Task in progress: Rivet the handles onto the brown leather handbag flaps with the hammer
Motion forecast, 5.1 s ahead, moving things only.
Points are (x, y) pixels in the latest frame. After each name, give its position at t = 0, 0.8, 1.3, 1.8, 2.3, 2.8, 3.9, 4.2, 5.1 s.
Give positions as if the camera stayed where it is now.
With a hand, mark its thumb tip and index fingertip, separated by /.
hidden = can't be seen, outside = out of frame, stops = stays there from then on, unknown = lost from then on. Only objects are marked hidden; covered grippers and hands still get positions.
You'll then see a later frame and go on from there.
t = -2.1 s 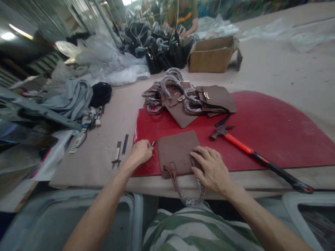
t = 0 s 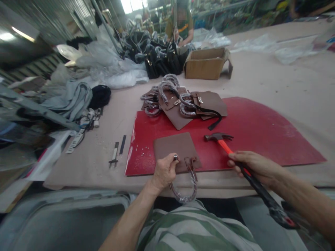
claw hammer with orange and black handle: (240, 164) (229, 165) (222, 166) (231, 143) (237, 150) stops
plain brown leather bag panel with wrapped handle: (176, 152) (175, 152) (173, 150) (177, 152) (177, 155) (177, 158) (177, 158) (180, 161) (179, 164)
thin round metal hole punch: (175, 158) (176, 158) (176, 161) (177, 158) (144, 146) (146, 145) (142, 149) stops
left hand: (175, 161)/(179, 160) (176, 162)/(179, 161) (175, 162)/(180, 161) (179, 162)/(180, 160) (147, 144)/(147, 146) (147, 149)/(147, 146) (169, 162)/(179, 156) (172, 166)/(182, 159) (183, 182)/(179, 160)

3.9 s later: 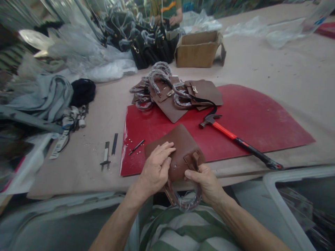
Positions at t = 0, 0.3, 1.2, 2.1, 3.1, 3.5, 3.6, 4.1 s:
plain brown leather bag panel with wrapped handle: (176, 153) (179, 156) (178, 159) (180, 160) (182, 161) (180, 158) (180, 158) (182, 161)
left hand: (167, 158)/(177, 150) (171, 163)/(181, 154) (183, 177)/(178, 155) (183, 178)/(180, 155) (185, 179)/(182, 154) stops
right hand: (185, 173)/(183, 166) (191, 176)/(183, 156) (186, 173)/(183, 160) (187, 173)/(184, 159) stops

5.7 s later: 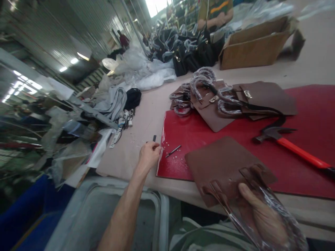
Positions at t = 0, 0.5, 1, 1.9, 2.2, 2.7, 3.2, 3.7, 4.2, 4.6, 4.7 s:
plain brown leather bag panel with wrapped handle: (228, 171) (222, 169) (217, 168) (214, 173) (217, 171) (219, 171) (220, 169) (222, 167) (219, 167) stops
flat dark metal chisel punch: (154, 139) (154, 139) (151, 143) (174, 152) (191, 158) (201, 168) (204, 170) (205, 172) stops
left hand: (159, 147)/(160, 147) (149, 155)/(146, 155) (150, 149)/(148, 146) unknown

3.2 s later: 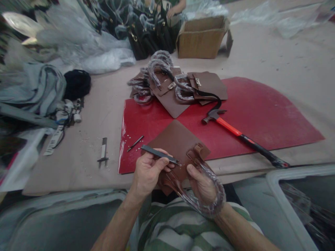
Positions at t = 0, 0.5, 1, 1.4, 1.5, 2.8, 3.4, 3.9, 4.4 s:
plain brown leather bag panel with wrapped handle: (177, 151) (178, 148) (176, 149) (176, 149) (176, 149) (179, 148) (179, 144) (179, 141) (176, 144)
flat dark metal chisel punch: (160, 155) (160, 157) (158, 157) (158, 158) (158, 158) (170, 149) (171, 136) (176, 138) (183, 149)
left hand: (169, 157)/(166, 154) (169, 159)/(168, 157) (168, 161)/(168, 159) (169, 160)/(167, 158) (169, 160)/(168, 159) (175, 155)/(175, 152) (176, 142)/(175, 140) (178, 145)/(177, 142) (181, 152)/(181, 151)
right hand: (187, 163)/(184, 150) (188, 168)/(184, 153) (185, 168)/(181, 153) (185, 167)/(182, 151) (185, 167)/(182, 151) (186, 163)/(182, 159) unknown

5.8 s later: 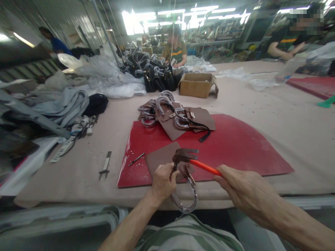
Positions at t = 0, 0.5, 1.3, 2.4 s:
claw hammer with orange and black handle: (225, 176) (244, 161) (225, 163) (222, 161)
plain brown leather bag panel with wrapped handle: (167, 160) (168, 159) (170, 160) (173, 167)
right hand: (219, 175)/(225, 185) (222, 175)/(224, 182) (205, 163)/(205, 160) (192, 183)/(191, 180)

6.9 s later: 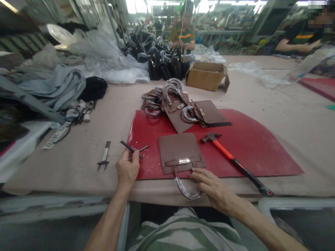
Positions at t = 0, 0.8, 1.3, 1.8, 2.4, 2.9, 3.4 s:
brown leather bag panel with metal clasp and wrapped handle: (181, 153) (189, 163) (183, 163) (184, 179) (179, 185) (186, 190) (184, 182)
right hand: (206, 188)/(198, 193) (153, 173)/(155, 171) (202, 183)/(206, 181) (194, 205)/(186, 189) (179, 195)/(176, 191) (187, 200)/(185, 185) (183, 196)/(180, 186)

